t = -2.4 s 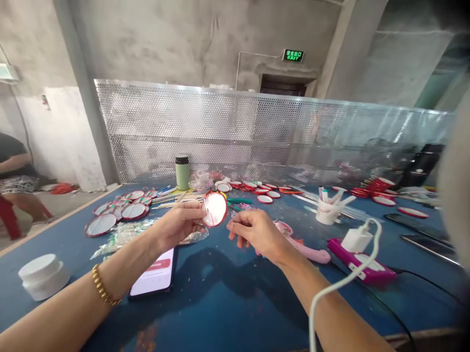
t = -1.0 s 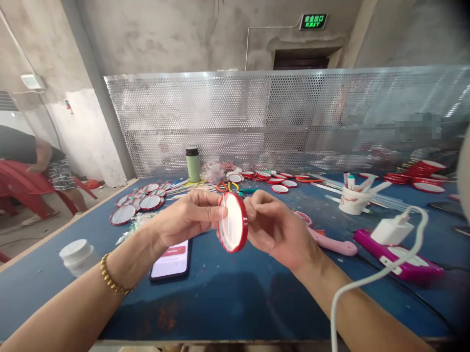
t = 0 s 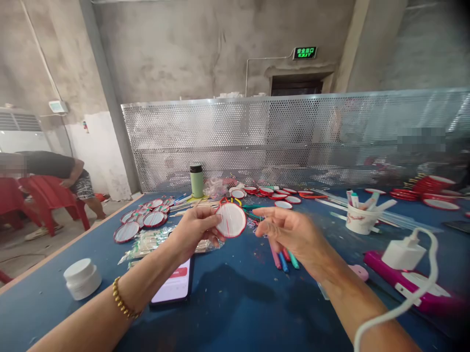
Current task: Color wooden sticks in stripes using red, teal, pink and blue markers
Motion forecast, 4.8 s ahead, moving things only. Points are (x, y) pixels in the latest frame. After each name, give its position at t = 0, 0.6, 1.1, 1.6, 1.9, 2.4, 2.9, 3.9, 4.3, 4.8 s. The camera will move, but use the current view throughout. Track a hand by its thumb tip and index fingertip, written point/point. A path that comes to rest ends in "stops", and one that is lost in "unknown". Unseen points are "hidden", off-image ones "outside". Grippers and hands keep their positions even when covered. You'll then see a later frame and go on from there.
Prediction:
red-rimmed white disc: (231, 220) (237, 235) (239, 236) (239, 230) (232, 219) (229, 216) (231, 218) (238, 227) (242, 237) (242, 240)
left hand: (228, 218)/(223, 224) (238, 228)/(228, 238) (237, 229)/(233, 239) (236, 224)/(232, 235) (230, 215)/(230, 222) (226, 212)/(225, 218) (228, 212)/(227, 221) (232, 221)/(226, 233) (233, 230)/(228, 243) (234, 236)/(229, 247)
right hand: (254, 222)/(251, 216) (236, 247)/(239, 215) (234, 245)/(237, 217) (242, 229)/(241, 237) (243, 223)/(243, 244) (236, 235)/(236, 231) (235, 233)/(236, 231) (262, 216)/(259, 216) (259, 222)/(255, 227) (255, 227)/(250, 231)

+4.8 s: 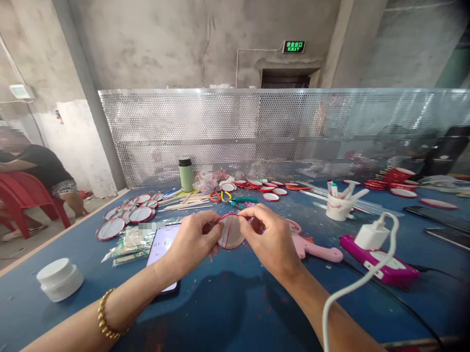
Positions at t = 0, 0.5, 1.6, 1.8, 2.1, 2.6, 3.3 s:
red-rimmed white disc: (231, 231) (231, 233) (235, 233) (236, 234) (240, 235) (249, 241) (219, 233)
left hand: (223, 227)/(218, 238) (223, 229)/(220, 240) (229, 225)/(224, 237) (231, 227)/(223, 238) (232, 228)/(228, 238) (240, 237)/(237, 245) (221, 230)/(213, 231)
right hand: (243, 217)/(239, 222) (247, 220)/(240, 224) (241, 214)/(238, 221) (241, 211)/(239, 221) (240, 212)/(242, 220) (241, 216)/(245, 226) (227, 310)/(230, 321)

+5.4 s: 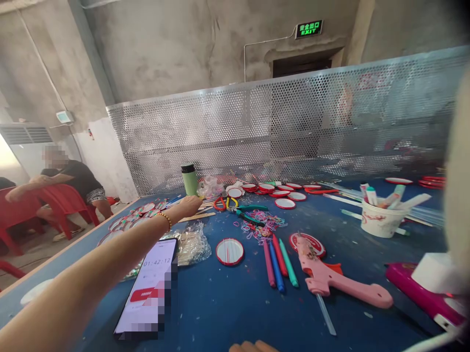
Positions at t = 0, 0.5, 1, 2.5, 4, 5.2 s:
red marker: (279, 255) (279, 255) (279, 255) outside (294, 340) outside

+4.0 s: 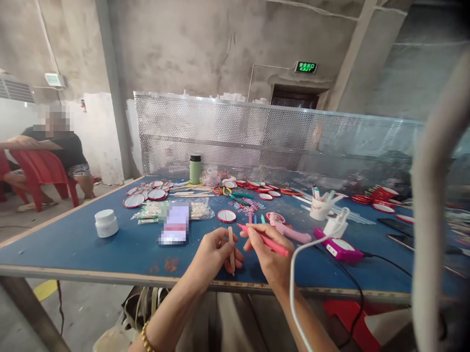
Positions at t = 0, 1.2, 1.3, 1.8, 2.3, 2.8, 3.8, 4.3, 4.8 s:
left hand: (242, 240)/(238, 241) (243, 243)/(245, 249) stops
right hand: (248, 229)/(244, 229) (246, 237)/(242, 238) stops

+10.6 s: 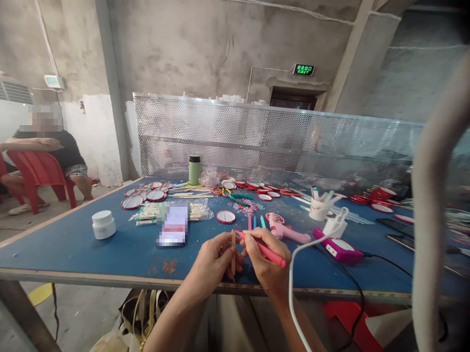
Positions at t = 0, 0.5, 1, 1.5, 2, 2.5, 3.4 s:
red marker: (262, 249) (262, 249) (264, 249) (263, 249) (266, 250) (266, 241) (265, 240)
right hand: (247, 238)/(243, 241) (248, 237)/(244, 240) (249, 237)/(245, 242) (248, 237)/(244, 239) (252, 238)/(246, 235) (255, 230)/(248, 222) (251, 226)/(244, 227)

